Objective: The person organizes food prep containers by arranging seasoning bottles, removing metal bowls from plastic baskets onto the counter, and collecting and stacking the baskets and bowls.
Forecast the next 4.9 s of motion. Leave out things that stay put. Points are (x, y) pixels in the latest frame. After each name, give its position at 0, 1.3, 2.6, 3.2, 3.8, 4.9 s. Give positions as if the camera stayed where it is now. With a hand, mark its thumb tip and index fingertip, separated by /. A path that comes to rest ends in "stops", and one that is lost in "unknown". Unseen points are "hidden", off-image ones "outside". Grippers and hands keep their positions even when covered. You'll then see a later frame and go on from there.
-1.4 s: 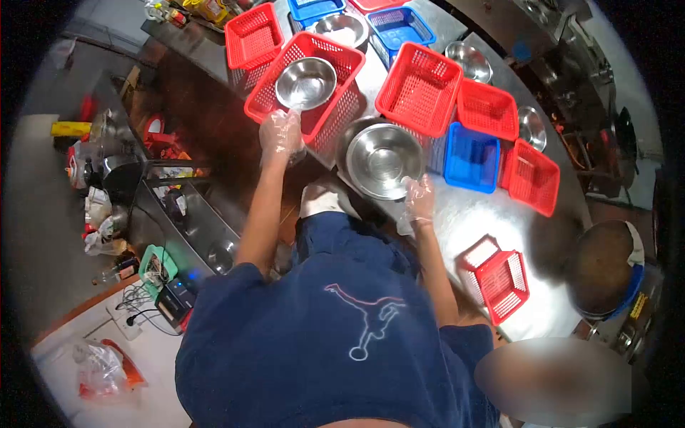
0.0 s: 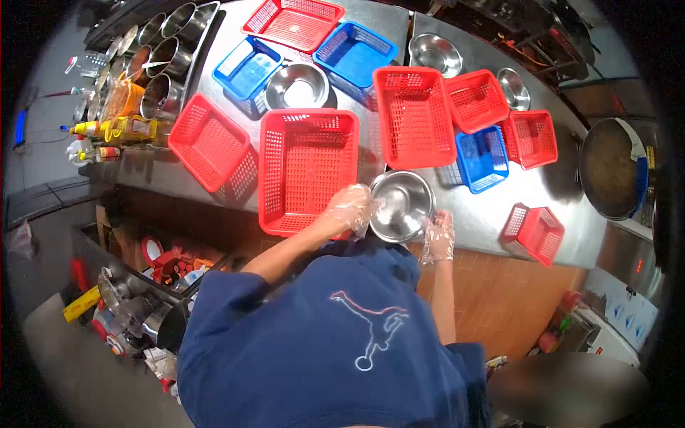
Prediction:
large steel bowl: (401, 207) (400, 200) (414, 207) (423, 210) (418, 206) (413, 215)
medium steel bowl: (296, 89) (360, 141) hidden hidden hidden hidden
steel bowl: (436, 56) (434, 54) (408, 210) (400, 204) (388, 206) hidden
small steel bowl: (513, 90) (513, 90) (513, 90) (513, 90) (511, 89) (402, 210)
left hand: (378, 204)/(367, 203) (320, 152)/(319, 154) (376, 201)/(369, 203) (393, 212)/(384, 206) (393, 219)/(377, 215) (378, 203)/(380, 198)
right hand: (424, 218)/(435, 215) (457, 58)/(468, 57) (439, 214)/(445, 210) (500, 160)/(505, 165) (533, 100)/(533, 96) (430, 203)/(432, 198)

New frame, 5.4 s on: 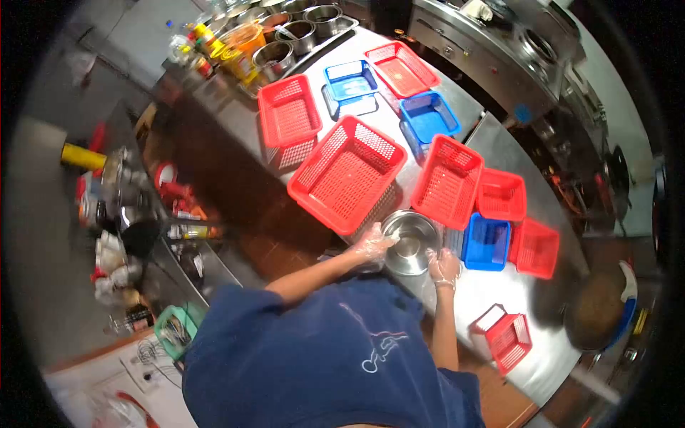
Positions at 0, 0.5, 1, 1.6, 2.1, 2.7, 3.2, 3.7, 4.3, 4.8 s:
large steel bowl: (409, 242) (385, 281) (297, 309) (207, 326) (201, 305) (208, 269) (201, 270) (204, 274) hidden hidden
small steel bowl: (409, 243) (396, 263) (319, 288) (229, 310) (221, 296) (221, 269) (208, 273) (210, 275) hidden hidden
left hand: (396, 237)/(389, 230) (380, 258)/(369, 248) (315, 286)/(309, 284) (236, 314)/(235, 315) (231, 303)/(232, 305) (251, 284)/(251, 290) (229, 290)/(233, 299) (244, 297)/(242, 299) (251, 347)/(257, 340) (250, 345)/(250, 340)
right hand: (430, 252)/(440, 257) (419, 260)/(423, 253) (345, 278)/(348, 270) (247, 288)/(253, 275) (239, 274)/(246, 262) (225, 258)/(227, 249) (224, 267)/(223, 259) (221, 276)/(221, 266) (250, 315)/(252, 310) (263, 322)/(257, 321)

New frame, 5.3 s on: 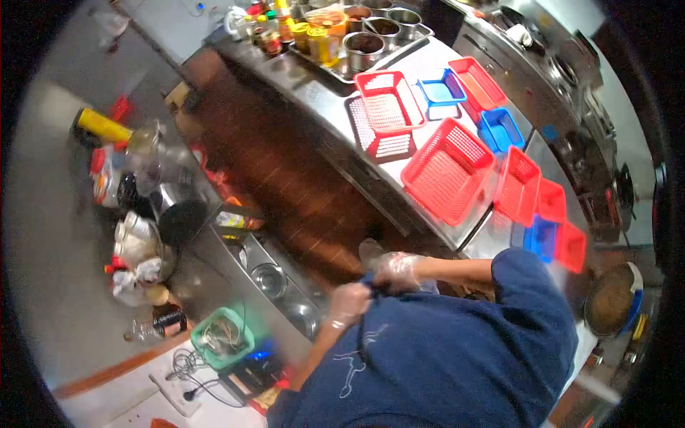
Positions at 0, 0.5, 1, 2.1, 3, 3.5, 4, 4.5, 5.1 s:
large red plastic basket: (447, 171) (447, 171) (452, 171) (458, 141) (458, 141) (458, 141) (458, 141) (453, 153) (477, 206)
medium red plastic basket: (390, 103) (390, 103) (388, 107) (478, 81) (469, 87) (469, 67) (460, 148) (447, 163) (462, 198)
medium red plastic basket: (477, 86) (477, 86) (477, 86) (476, 81) (471, 86) (475, 64) (462, 140) hidden hidden
medium red plastic basket: (517, 186) (517, 186) (517, 186) (517, 186) (529, 182) (486, 136) (436, 162) hidden hidden
left hand: (372, 302)/(361, 299) (365, 213)/(363, 214) (373, 114)/(370, 124) (477, 86)/(475, 90) (462, 93)/(461, 93) (458, 57)/(461, 57) (440, 122)/(444, 125) (433, 140)/(431, 138) (431, 176)/(435, 173)
right hand: (390, 292)/(384, 285) (431, 184)/(434, 186) (465, 195)/(484, 191) (494, 212)/(490, 215) (511, 206)/(510, 207) (456, 164)/(460, 159) (411, 169)/(413, 166) (422, 213)/(419, 211) (478, 248)/(478, 247)

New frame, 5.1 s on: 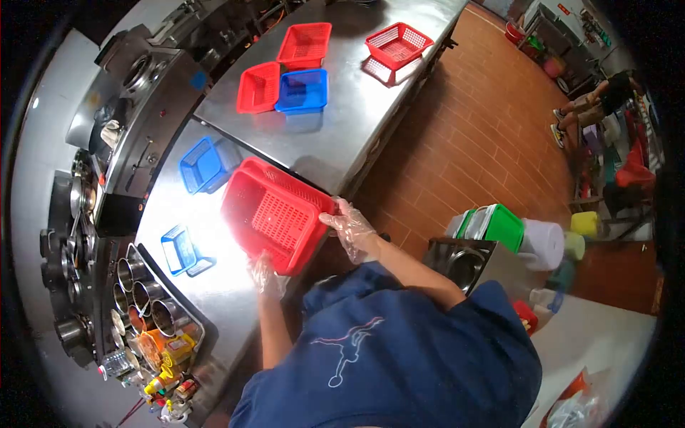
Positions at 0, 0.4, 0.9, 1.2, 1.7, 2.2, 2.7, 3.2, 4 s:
large red plastic basket: (276, 216) (326, 170) (330, 128) (323, 115) (319, 117) (326, 106) (325, 100) stops
medium red plastic basket: (276, 215) (323, 171) (326, 130) (320, 119) (315, 125) (321, 116) hidden hidden hidden
small red plastic basket: (398, 46) (398, 46) (398, 46) (398, 46) (396, 47) (383, 50) (320, 83) (322, 106) (323, 105)
left hand: (263, 258)/(259, 252) (298, 211)/(298, 208) (300, 165)/(298, 165) (311, 142)/(309, 144) (309, 150)/(304, 148) (320, 141)/(315, 138) (286, 132)/(294, 135) (299, 125)/(305, 128) (254, 117)/(257, 125)
right hand: (319, 215)/(320, 205) (372, 173)/(369, 156) (384, 125)/(379, 123) (400, 99)/(395, 107) (409, 63)/(408, 70) (395, 57)/(394, 61) (351, 63)/(354, 65) (327, 49)/(335, 53) (350, 49)/(344, 48)

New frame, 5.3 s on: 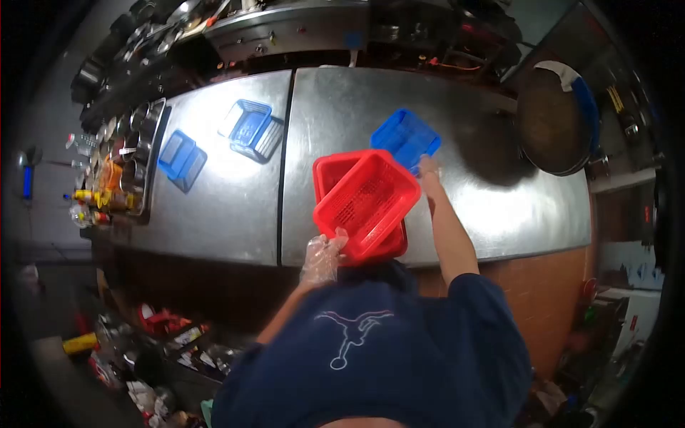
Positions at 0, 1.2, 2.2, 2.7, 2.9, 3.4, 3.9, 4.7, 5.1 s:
large red plastic basket: (360, 212) (356, 209) (297, 215) (268, 195) (273, 195) (278, 201) (287, 213) (231, 344) (200, 376)
small red plastic basket: (367, 204) (358, 232) hidden hidden hidden hidden hidden hidden hidden
blue plastic basket: (406, 141) (349, 191) (349, 191) hidden hidden hidden hidden hidden hidden
blue plastic basket: (246, 123) (246, 123) (258, 173) (230, 196) (230, 196) (230, 196) hidden hidden hidden
blue plastic basket: (177, 155) (177, 155) (177, 155) (178, 154) (187, 153) (245, 169) (251, 208) (225, 342) (198, 378)
left hand: (340, 235)/(343, 239) (275, 188)/(275, 198) (226, 191)/(229, 194) (174, 169)/(175, 179) (177, 170)/(182, 177) (205, 204)/(204, 210) (215, 225)/(217, 218) (225, 392)/(219, 377) (209, 407)/(205, 398)
right hand: (418, 156)/(418, 160) (391, 206)/(403, 197) (320, 196)/(328, 186) (292, 194)/(303, 188) (301, 195)/(308, 188) (309, 190)/(308, 188) (315, 208)/(310, 201) (233, 332)/(227, 324) (189, 358)/(185, 360)

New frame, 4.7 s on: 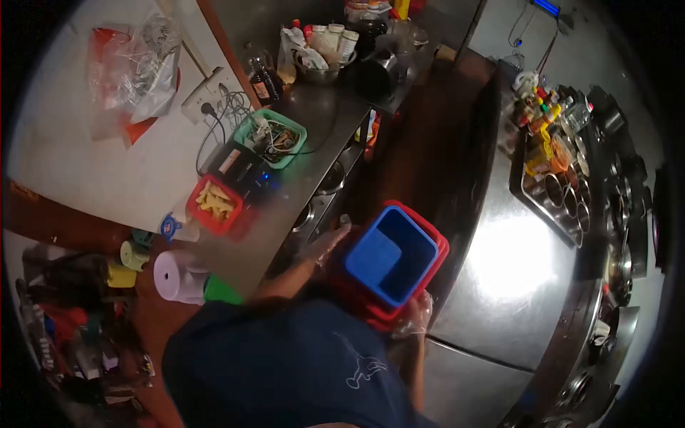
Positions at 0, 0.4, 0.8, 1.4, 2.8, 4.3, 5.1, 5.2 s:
large steel bowl: (332, 178) hidden hidden hidden hidden (328, 183) (393, 204) (406, 213)
small steel bowl: hidden hidden hidden hidden hidden (327, 181) (393, 203) (405, 212)
large red plastic basket: (387, 265) (348, 166) (335, 127) (331, 110) (325, 114) stops
blue plastic basket: (391, 257) (345, 159) (330, 120) (327, 102) (312, 96) stops
left hand: (330, 215)/(352, 218) (309, 161)/(319, 158) (290, 124)/(307, 123) (316, 108)/(313, 111) (378, 202)/(370, 200) (362, 210)/(362, 214) (407, 207)/(414, 219) (420, 212)/(429, 223)
right hand: (409, 294)/(415, 284) (385, 182)/(382, 172) (376, 130)/(373, 126) (359, 103)/(356, 102) (380, 144)/(379, 141) (340, 177)/(340, 178) (386, 187)/(378, 194) (398, 199)/(389, 205)

